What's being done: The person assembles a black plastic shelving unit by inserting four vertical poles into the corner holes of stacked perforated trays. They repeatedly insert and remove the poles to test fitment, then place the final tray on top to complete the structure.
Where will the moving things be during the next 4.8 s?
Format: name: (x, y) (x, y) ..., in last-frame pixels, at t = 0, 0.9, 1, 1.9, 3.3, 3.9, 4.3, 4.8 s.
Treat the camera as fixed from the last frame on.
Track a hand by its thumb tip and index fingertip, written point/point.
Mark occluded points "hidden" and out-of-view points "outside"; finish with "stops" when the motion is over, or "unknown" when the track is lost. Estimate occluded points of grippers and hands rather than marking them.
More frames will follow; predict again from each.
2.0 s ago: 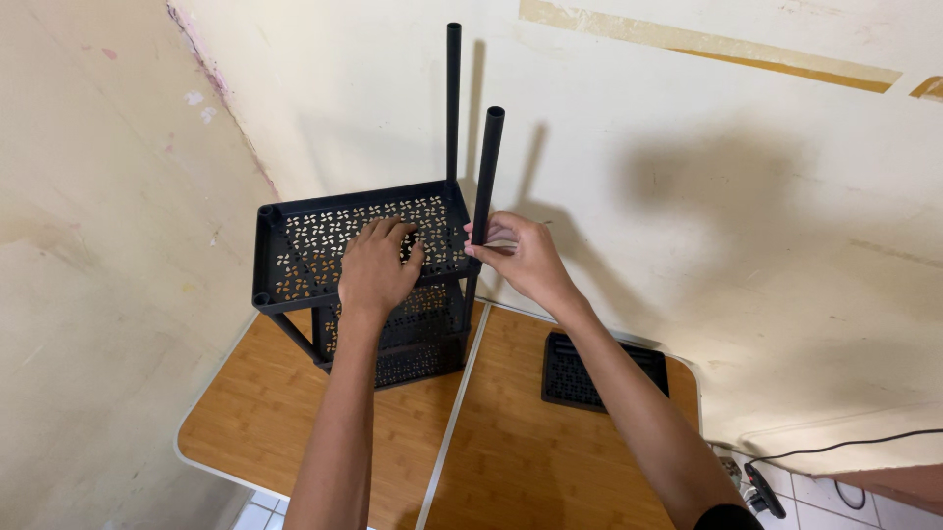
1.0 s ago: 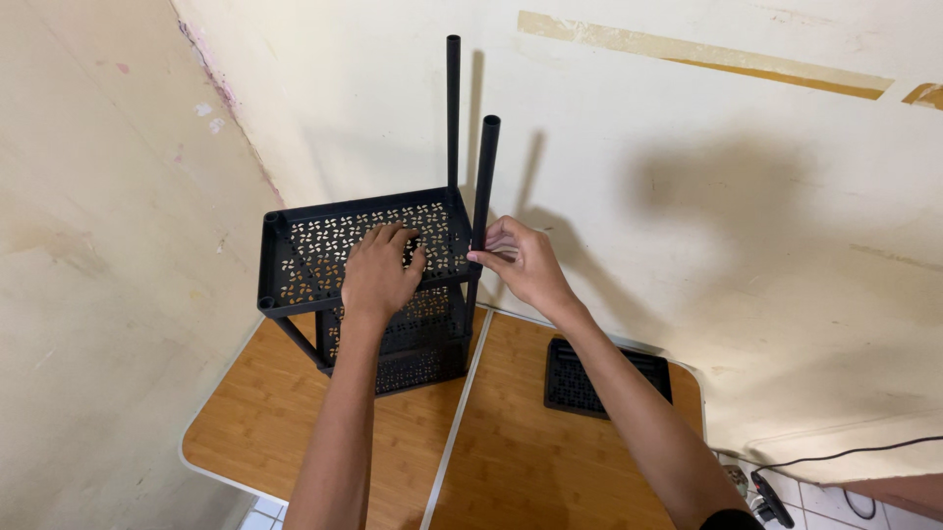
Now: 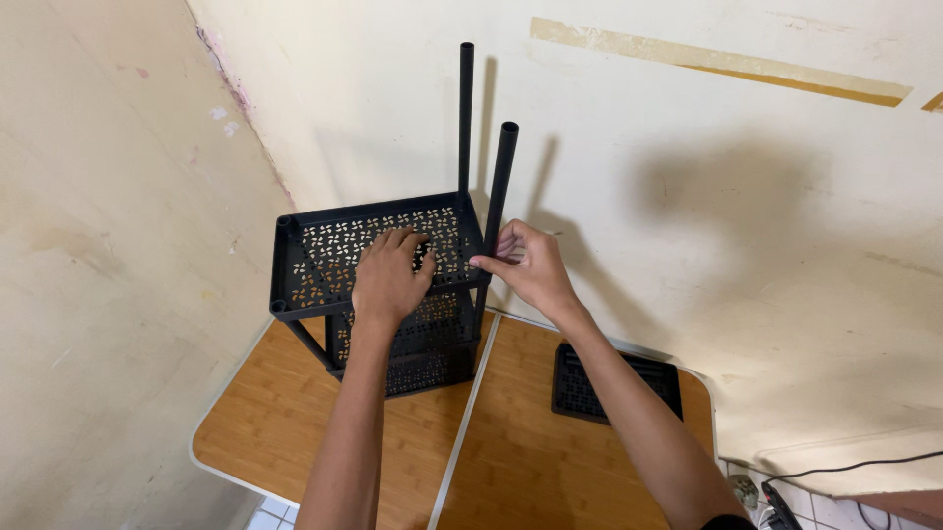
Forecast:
left hand: (428, 253)/(422, 237) (429, 254)/(419, 236) (429, 255)/(420, 237) (432, 255)/(421, 236) (429, 256)/(421, 239) (388, 263)/(375, 255) (361, 272)/(347, 259) (361, 272)/(348, 261)

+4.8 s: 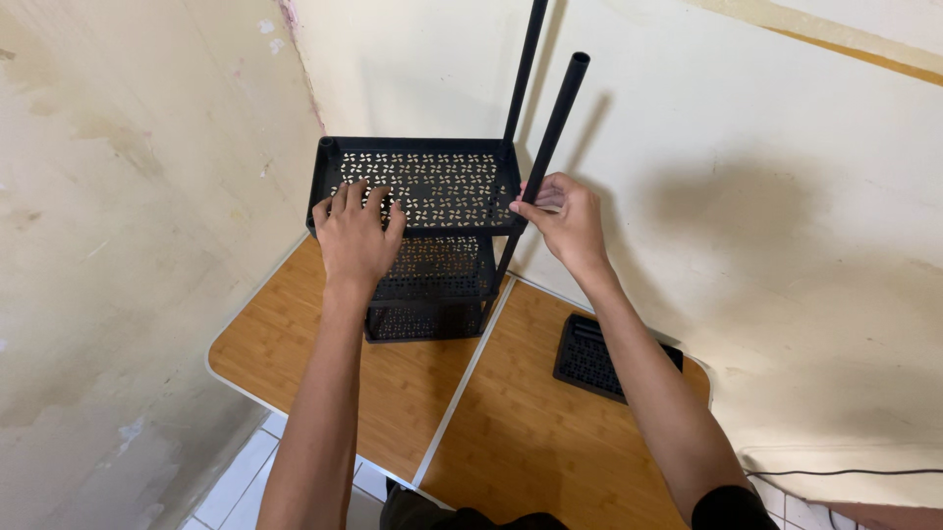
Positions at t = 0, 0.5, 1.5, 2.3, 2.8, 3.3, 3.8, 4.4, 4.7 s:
black plastic pole: (553, 134) (560, 120) (641, 236) (690, 359) (666, 356) (664, 357) (674, 345) (662, 358) (662, 358)
left hand: (395, 204)/(382, 192) (394, 208)/(381, 194) (578, 263)/(596, 251) (671, 340)/(676, 329) (646, 350)/(647, 342) (638, 346)/(639, 341) (652, 331)/(654, 325) (664, 235)/(675, 223) (555, 163)/(556, 150)
right hand: (514, 204)/(524, 192) (513, 204)/(522, 172) (619, 285)/(636, 265) (733, 383)/(726, 366) (713, 364)/(711, 353) (716, 367)/(713, 353) (714, 351)/(715, 339) (655, 248)/(656, 228) (583, 179)/(585, 151)

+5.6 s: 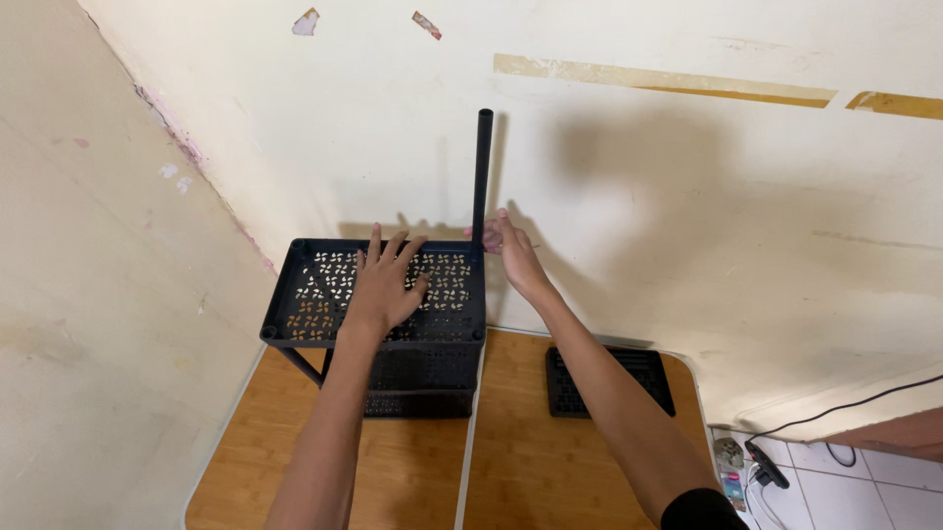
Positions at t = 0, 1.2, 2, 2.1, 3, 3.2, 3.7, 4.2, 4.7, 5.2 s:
black plastic tiered shelf rack: (390, 327) (432, 348) (432, 376) (424, 364) (393, 315) (390, 319) (398, 322) (408, 317) stops
black plastic pole: (482, 180) (482, 180) (482, 180) (482, 180) (482, 180) (482, 180) (248, 275) (249, 265) stops
left hand: (424, 276)/(421, 235) (365, 351)/(339, 324) (392, 328)/(397, 302) (373, 319)/(375, 296) (288, 263)/(287, 245) (273, 276)/(275, 257) (296, 328)/(284, 294) (297, 311)/(292, 300) (303, 316)/(292, 290) (304, 316)/(284, 299)
right hand: (501, 211)/(468, 237) (473, 304)/(465, 268) (472, 262)/(440, 247) (477, 259)/(449, 242) (410, 273)/(412, 239) (404, 275)/(413, 238) (407, 271)/(415, 251) (409, 319)/(409, 273) stops

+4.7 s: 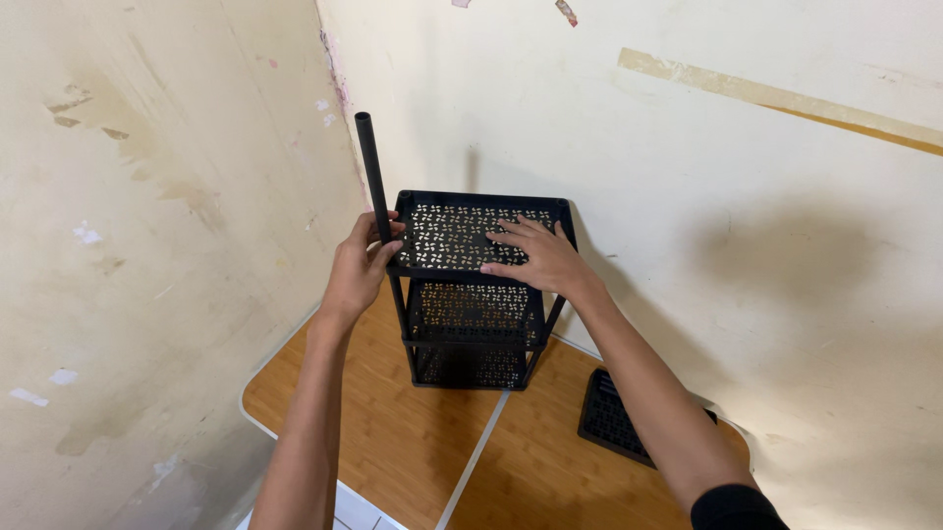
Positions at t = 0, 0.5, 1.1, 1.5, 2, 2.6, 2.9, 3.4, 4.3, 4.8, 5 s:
black plastic pole: (374, 180) (378, 177) (363, 176) (349, 176) (348, 175) (351, 175) (349, 167) (348, 163) (352, 164) (355, 166) (354, 173)
left hand: (397, 240)/(395, 216) (396, 243)/(384, 224) (395, 238)/(385, 219) (391, 241)/(388, 223) (389, 242)/(386, 224) (394, 246)/(387, 230) (391, 241)/(392, 217) (388, 239)/(386, 215) (390, 241)/(379, 216) (387, 242)/(381, 215) (390, 249)/(377, 224)

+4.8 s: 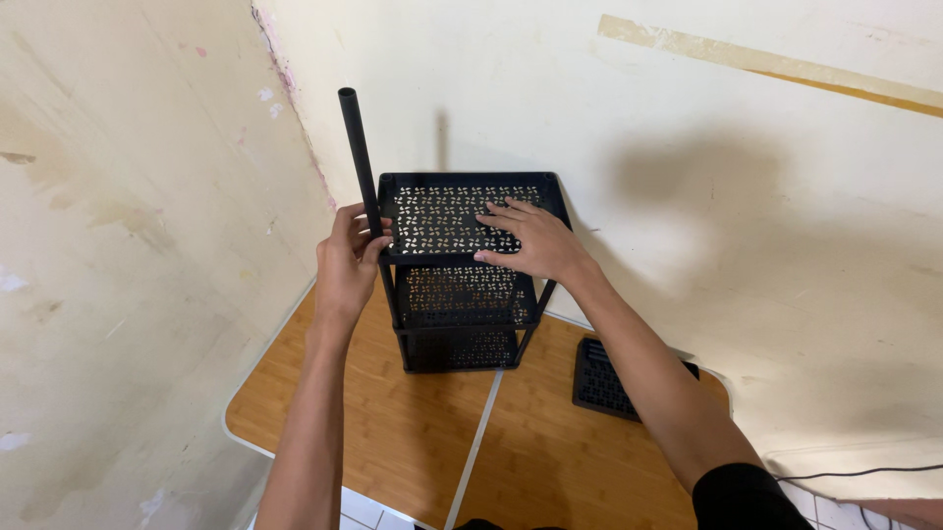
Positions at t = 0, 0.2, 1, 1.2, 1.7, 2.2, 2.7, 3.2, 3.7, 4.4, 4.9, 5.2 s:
black plastic pole: (362, 165) (357, 171) (344, 178) (349, 178) (356, 168) (361, 168) (360, 167) (356, 172) (359, 168) (354, 172) (352, 175) (316, 160)
left hand: (383, 238)/(373, 209) (388, 246)/(370, 219) (388, 255)/(371, 235) (388, 255)/(379, 221) (393, 250)/(385, 220) (393, 251)/(390, 222) (398, 244)/(388, 223) (392, 247)/(375, 224) (389, 244)/(376, 218) (397, 244)/(378, 224) (393, 252)/(374, 231) (396, 230)/(359, 237)

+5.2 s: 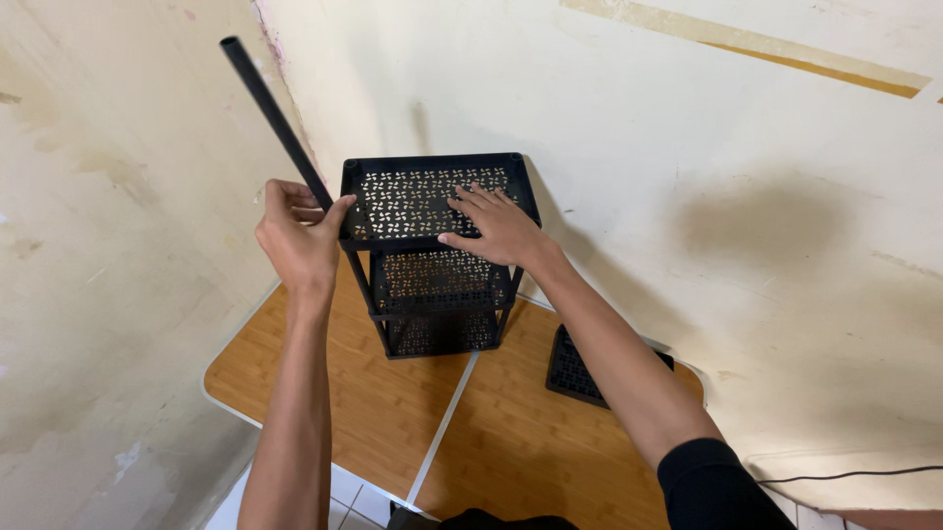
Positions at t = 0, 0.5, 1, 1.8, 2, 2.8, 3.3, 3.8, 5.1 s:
black plastic pole: (280, 127) (476, 140) (658, 246) (645, 362) (639, 366) (640, 351) (621, 360) (621, 360) hidden
left hand: (350, 195)/(312, 199) (434, 187)/(431, 177) (620, 269)/(629, 239) (622, 345)/(621, 331) (610, 348)/(608, 337) (623, 336)/(625, 333) (639, 303)/(651, 290) (637, 237)/(655, 213) (363, 217)/(358, 214)
right hand: (439, 242)/(451, 201) (511, 171)/(487, 173) (743, 241)/(717, 242) (720, 375)/(716, 371) (699, 380)/(706, 369) (679, 371)/(687, 349) (683, 337)/(691, 310) (641, 257)/(649, 222) (388, 236)/(388, 216)

